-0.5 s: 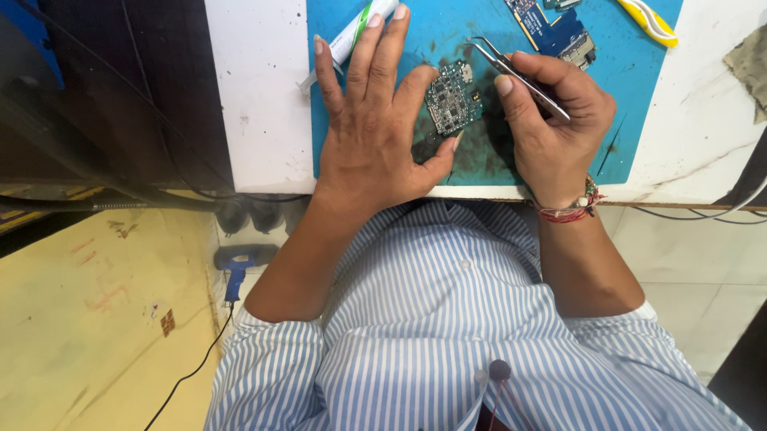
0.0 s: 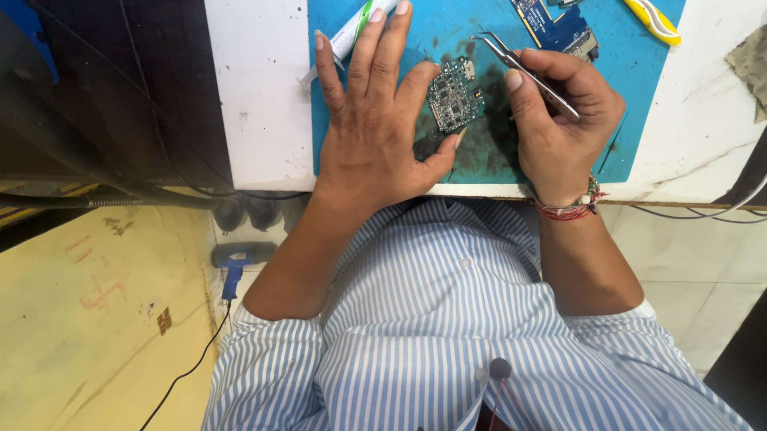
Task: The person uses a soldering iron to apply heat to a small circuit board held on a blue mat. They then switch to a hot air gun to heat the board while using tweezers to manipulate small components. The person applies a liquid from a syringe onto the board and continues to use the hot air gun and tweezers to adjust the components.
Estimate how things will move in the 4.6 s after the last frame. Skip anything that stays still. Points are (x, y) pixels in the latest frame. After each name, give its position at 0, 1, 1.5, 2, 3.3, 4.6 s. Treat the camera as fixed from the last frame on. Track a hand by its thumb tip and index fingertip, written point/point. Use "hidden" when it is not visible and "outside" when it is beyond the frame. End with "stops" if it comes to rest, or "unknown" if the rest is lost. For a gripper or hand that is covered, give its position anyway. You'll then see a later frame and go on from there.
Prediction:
curved metal tweezers: (531, 78) (491, 94) (548, 86) (546, 90) (593, 106) (483, 146)
black and yellow hot air gun: (19, 102) (19, 102) (19, 102) (19, 102) (6, 89) (329, 120)
left hand: (451, 136)/(425, 73) (454, 137)/(427, 70) (450, 136)/(426, 71) (459, 131)/(406, 37) (100, 154)/(56, 144) (242, 223)/(256, 152)
right hand: (515, 74)/(527, 58) (503, 122)/(495, 106) (533, 87)/(547, 68) (534, 84)/(545, 73) (581, 94)/(584, 69) (440, 183)/(447, 177)

